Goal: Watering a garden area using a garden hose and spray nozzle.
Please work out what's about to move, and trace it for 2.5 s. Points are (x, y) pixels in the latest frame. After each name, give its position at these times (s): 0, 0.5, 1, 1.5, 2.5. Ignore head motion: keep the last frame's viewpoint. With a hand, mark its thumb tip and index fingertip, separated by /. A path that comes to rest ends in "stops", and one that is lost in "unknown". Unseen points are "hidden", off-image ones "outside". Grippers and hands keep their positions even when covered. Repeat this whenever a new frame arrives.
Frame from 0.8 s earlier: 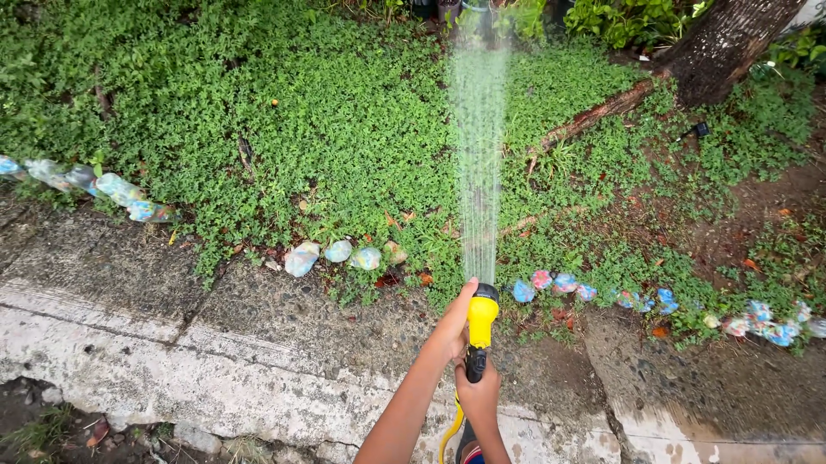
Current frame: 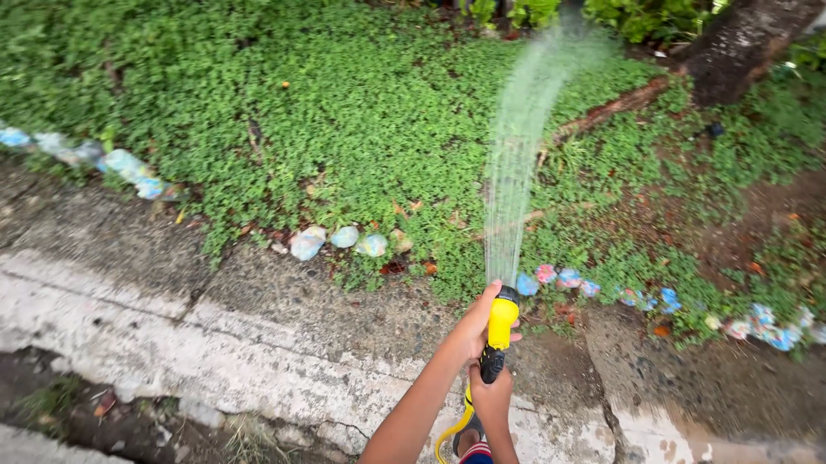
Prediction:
yellow and black hose spray nozzle: (499, 330) (392, 311) (448, 299) (452, 274) (449, 228)
left hand: (497, 282)/(511, 301) (367, 270)/(396, 287) (438, 255)/(455, 278) (441, 231)/(460, 254) (435, 191)/(453, 208)
right hand: (474, 362)/(479, 363) (386, 353)/(391, 347) (427, 336)/(435, 330) (436, 307)/(444, 300) (436, 261)/(443, 250)

